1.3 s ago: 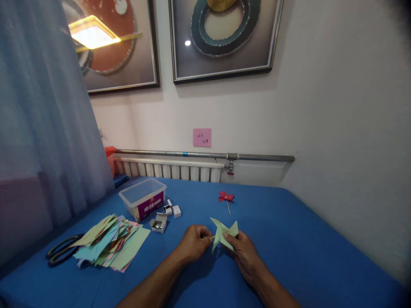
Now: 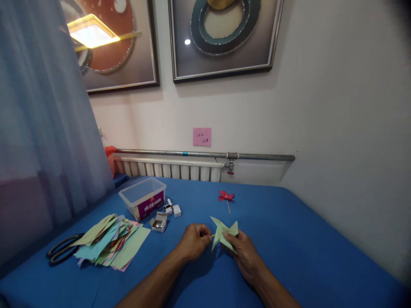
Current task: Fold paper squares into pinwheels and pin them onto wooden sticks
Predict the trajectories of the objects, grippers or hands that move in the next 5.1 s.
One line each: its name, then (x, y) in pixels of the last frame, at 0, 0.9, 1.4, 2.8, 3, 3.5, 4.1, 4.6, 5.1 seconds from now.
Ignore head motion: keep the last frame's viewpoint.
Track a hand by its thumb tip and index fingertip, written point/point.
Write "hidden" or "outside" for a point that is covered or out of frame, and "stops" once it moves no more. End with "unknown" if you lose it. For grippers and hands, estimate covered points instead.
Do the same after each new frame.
thin wooden stick: (212, 236) (212, 239) (207, 222) (212, 235) stops
left hand: (213, 238)/(210, 240) (209, 240)/(210, 244) (204, 228)/(203, 229) (211, 236)/(215, 241) (211, 236)/(213, 242) stops

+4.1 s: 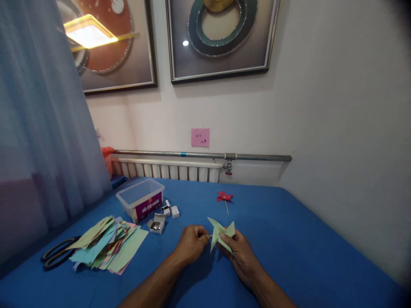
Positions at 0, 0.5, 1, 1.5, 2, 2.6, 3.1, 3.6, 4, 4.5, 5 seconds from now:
light green paper pinwheel: (220, 234) (220, 233) (220, 233) (220, 234) (220, 234) (221, 233) (221, 233) (221, 233) (230, 228) (230, 229) (213, 212)
thin wooden stick: (210, 236) (210, 236) (209, 235) (209, 236) (209, 236) (211, 237) (211, 237) (211, 237) (213, 233) (214, 236) (202, 226)
left hand: (207, 236)/(209, 241) (208, 236)/(209, 242) (208, 236)/(209, 241) (207, 236)/(209, 241) (207, 237)/(209, 242) (208, 237)/(211, 243) (208, 238)/(211, 243) (210, 238)/(212, 243) (205, 236)/(209, 241) (203, 239)/(207, 242) (196, 229)/(200, 232)
right hand: (218, 231)/(221, 229) (219, 231)/(219, 228) (218, 231)/(220, 229) (218, 231)/(220, 229) (218, 231)/(221, 229) (219, 230)/(221, 229) (219, 230)/(220, 228) (219, 230)/(220, 227) (228, 224)/(231, 223) (228, 226)/(230, 224) (233, 222)/(231, 230)

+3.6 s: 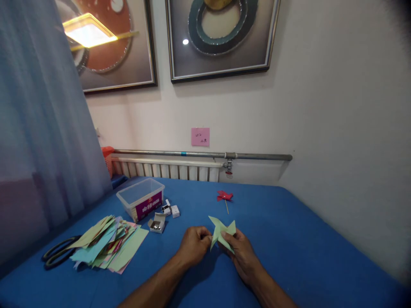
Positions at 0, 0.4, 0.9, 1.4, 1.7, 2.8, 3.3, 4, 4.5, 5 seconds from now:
light green paper pinwheel: (222, 233) (231, 227) (230, 228) (213, 211) (211, 193) stops
thin wooden stick: (211, 236) (214, 232) (214, 235) (202, 225) (206, 203) stops
pale yellow paper square: (93, 232) (93, 232) (93, 232) (93, 232) (93, 232) (93, 232) (93, 232) (93, 224) (128, 220) (155, 213)
left hand: (210, 237)/(212, 243) (206, 235)/(209, 240) (204, 238)/(207, 241) (197, 229)/(200, 231) (203, 206)/(205, 207) (191, 285)/(196, 289) (125, 253)/(133, 250) (91, 220)/(92, 224) (125, 211)/(128, 214) (152, 203)/(156, 206)
right hand: (219, 229)/(220, 227) (229, 224)/(231, 222) (228, 225)/(231, 223) (233, 221)/(232, 230) (212, 240)/(214, 248) (209, 247)/(210, 252) (212, 245)/(212, 252) (212, 244)/(213, 252) (213, 241)/(213, 250) (212, 239)/(212, 247)

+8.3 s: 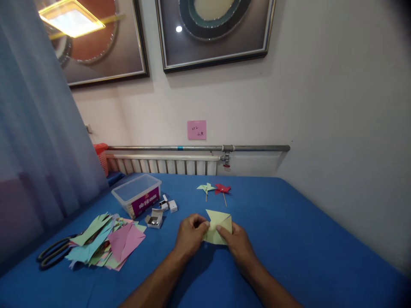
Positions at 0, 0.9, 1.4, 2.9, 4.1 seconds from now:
pale yellow paper square: (218, 228) (213, 234) (213, 233) (213, 238) (214, 238)
left hand: (208, 223)/(207, 226) (212, 231)/(205, 230) (209, 232)/(205, 231) (210, 234)/(207, 232) (214, 230)/(208, 233)

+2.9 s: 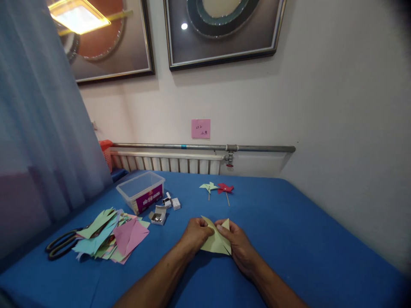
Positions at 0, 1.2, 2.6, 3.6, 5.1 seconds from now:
right hand: (216, 223)/(217, 225) (216, 223)/(219, 228) (216, 225)/(219, 222) (217, 223)/(217, 219) (216, 223)/(220, 212)

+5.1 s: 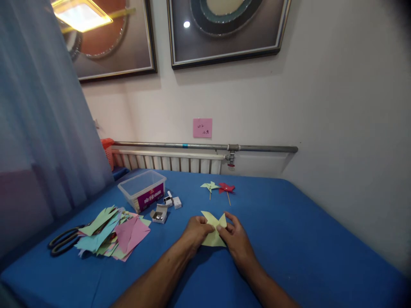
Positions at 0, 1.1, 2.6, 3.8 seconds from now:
pale yellow paper square: (215, 230) (216, 233) (215, 234) (211, 222)
left hand: (215, 229)/(213, 227) (216, 228)/(212, 228) (217, 231)/(218, 229) (214, 221)/(211, 221)
right hand: (217, 223)/(221, 211) (216, 228)/(217, 216) (214, 228)/(217, 219) (217, 224)/(217, 231)

